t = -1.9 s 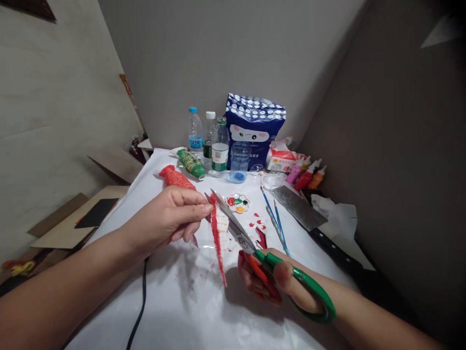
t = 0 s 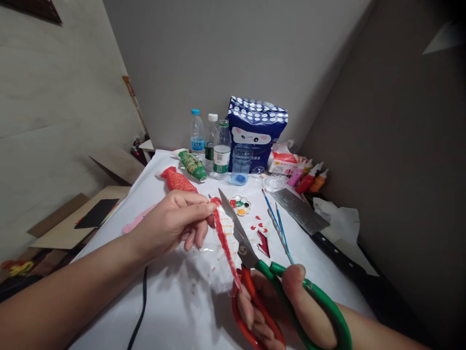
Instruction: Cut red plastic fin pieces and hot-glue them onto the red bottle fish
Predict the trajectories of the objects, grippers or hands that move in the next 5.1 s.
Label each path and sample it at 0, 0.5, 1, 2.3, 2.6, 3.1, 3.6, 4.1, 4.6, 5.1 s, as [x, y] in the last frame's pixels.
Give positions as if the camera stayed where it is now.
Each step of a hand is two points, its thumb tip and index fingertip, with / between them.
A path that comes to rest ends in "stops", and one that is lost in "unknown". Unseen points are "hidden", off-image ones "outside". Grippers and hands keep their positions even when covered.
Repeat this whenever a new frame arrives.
red-painted clear plastic fin piece: [226, 240] [231, 237] [233, 245] [230, 244] [231, 245] [232, 246] [234, 246] [228, 245] [236, 239] [234, 243]
left hand: [218, 205]/[203, 230] [217, 209]/[212, 239] [213, 218]/[211, 257] [218, 216]/[215, 250] [217, 215]/[215, 248] [216, 217]/[217, 253] [217, 215]/[212, 233] [215, 216]/[200, 244] [215, 209]/[211, 238] [214, 212]/[214, 243]
right hand: [301, 263]/[239, 323] [300, 261]/[250, 335] unknown

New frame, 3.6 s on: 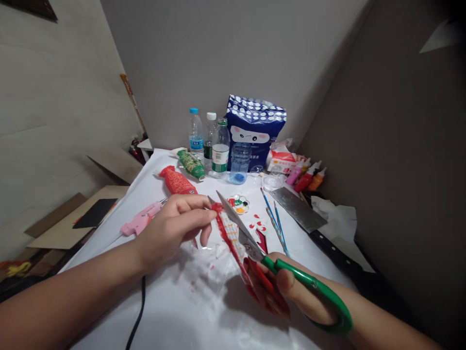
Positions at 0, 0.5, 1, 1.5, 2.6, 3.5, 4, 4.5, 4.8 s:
scissors with green and red handles: [260, 257] [258, 260] [257, 266] [252, 271] [263, 274] [263, 264] [268, 259] [258, 248] [258, 250]
red-painted clear plastic fin piece: [233, 243] [227, 242] [235, 236] [232, 240] [239, 253] [239, 251] [236, 258] [238, 234] [238, 234]
left hand: [216, 213]/[211, 231] [214, 213]/[199, 242] [214, 207]/[210, 236] [213, 210]/[213, 241] [217, 220]/[212, 253] [218, 218]/[209, 255] [218, 220]/[206, 245] [228, 224]/[222, 236] [230, 216]/[221, 232]
right hand: [282, 269]/[273, 306] [277, 282]/[272, 304] [287, 269]/[246, 326] [275, 284]/[238, 333] [314, 292]/[241, 327] [295, 280]/[274, 321] [301, 282]/[287, 308] [278, 252]/[261, 302] [280, 262]/[255, 297]

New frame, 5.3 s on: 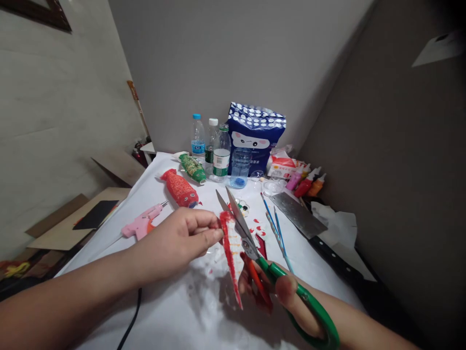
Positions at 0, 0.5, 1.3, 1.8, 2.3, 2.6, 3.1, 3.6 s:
scissors with green and red handles: [257, 259] [259, 251] [262, 245] [260, 248] [263, 247] [262, 249] [263, 250] [266, 252]
red-painted clear plastic fin piece: [231, 253] [229, 250] [219, 224] [218, 224] [214, 224] [216, 225] [213, 224] [203, 232]
left hand: [226, 230]/[209, 244] [225, 230]/[204, 242] [223, 211]/[229, 235] [227, 223]/[224, 248] [217, 225]/[211, 250] [216, 229]/[204, 252] [209, 226]/[199, 247] [201, 227]/[202, 239]
right hand: [293, 279]/[249, 299] [287, 267]/[262, 290] [285, 256]/[256, 288] [280, 260]/[262, 290] [302, 271]/[267, 283] [306, 266]/[255, 292] [295, 269]/[272, 293] [295, 270]/[279, 300]

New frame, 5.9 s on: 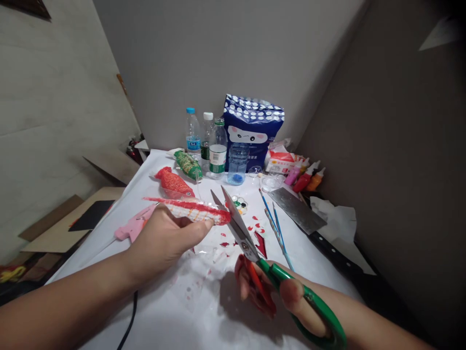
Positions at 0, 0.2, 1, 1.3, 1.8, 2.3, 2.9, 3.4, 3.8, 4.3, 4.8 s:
red-painted clear plastic fin piece: hidden [195, 208] [202, 198] [203, 203] [204, 204] [204, 200] [207, 199] [211, 211] [212, 212] [213, 213] [214, 216]
right hand: [302, 288]/[253, 307] [293, 280]/[268, 301] [276, 285]/[276, 293] [291, 296]/[255, 293] [284, 283]/[270, 297] [269, 284]/[270, 298] [266, 277]/[274, 298] [285, 290]/[256, 292] [273, 278]/[264, 294] [265, 279]/[270, 289] [290, 291]/[254, 296]

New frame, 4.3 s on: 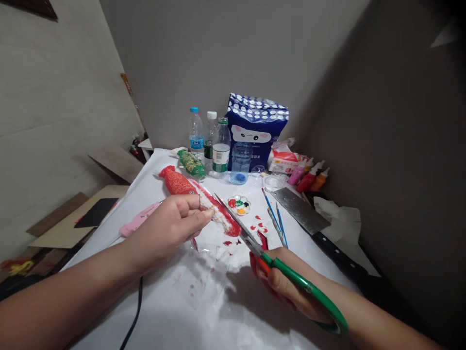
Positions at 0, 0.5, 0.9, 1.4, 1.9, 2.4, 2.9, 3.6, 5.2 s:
scissors with green and red handles: [262, 255] [260, 259] [260, 258] [259, 258] [260, 256] [257, 251] [255, 259] [255, 259] [253, 255]
red-painted clear plastic fin piece: [217, 211] [219, 214] [223, 219] [223, 219] [224, 214] [223, 215] [227, 230] [229, 231] [231, 232]
left hand: [217, 210]/[205, 226] [217, 211]/[204, 228] [222, 217]/[207, 234] [221, 214]/[201, 232] [221, 217]/[203, 231] [211, 200]/[201, 216] [218, 211]/[203, 227] [216, 211]/[205, 228] [226, 213]/[222, 226]
right hand: [270, 277]/[273, 288] [295, 288]/[257, 294] [292, 287]/[261, 294] [282, 284]/[267, 297] [273, 277]/[270, 295] [274, 273]/[266, 285] [286, 284]/[258, 293] [273, 286]/[264, 296] [258, 276]/[257, 291]

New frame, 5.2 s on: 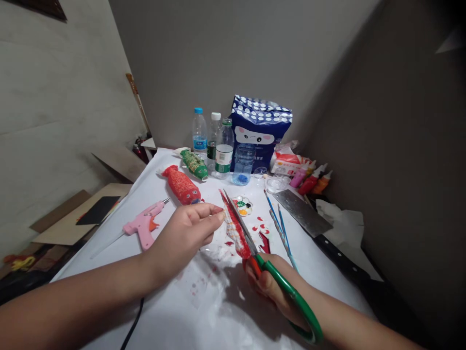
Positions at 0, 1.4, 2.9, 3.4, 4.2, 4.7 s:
red-painted clear plastic fin piece: [235, 231] [235, 243] [236, 249] [240, 253] [227, 265] [225, 265]
left hand: [230, 213]/[226, 225] [230, 221]/[220, 234] [234, 228]/[218, 240] [237, 226]/[226, 243] [232, 234]/[219, 245] [227, 241]/[216, 245]
right hand: [262, 276]/[259, 292] [261, 278]/[255, 305] [263, 281]/[254, 300] [259, 280]/[255, 297] [284, 284]/[253, 289] [279, 285]/[251, 288]

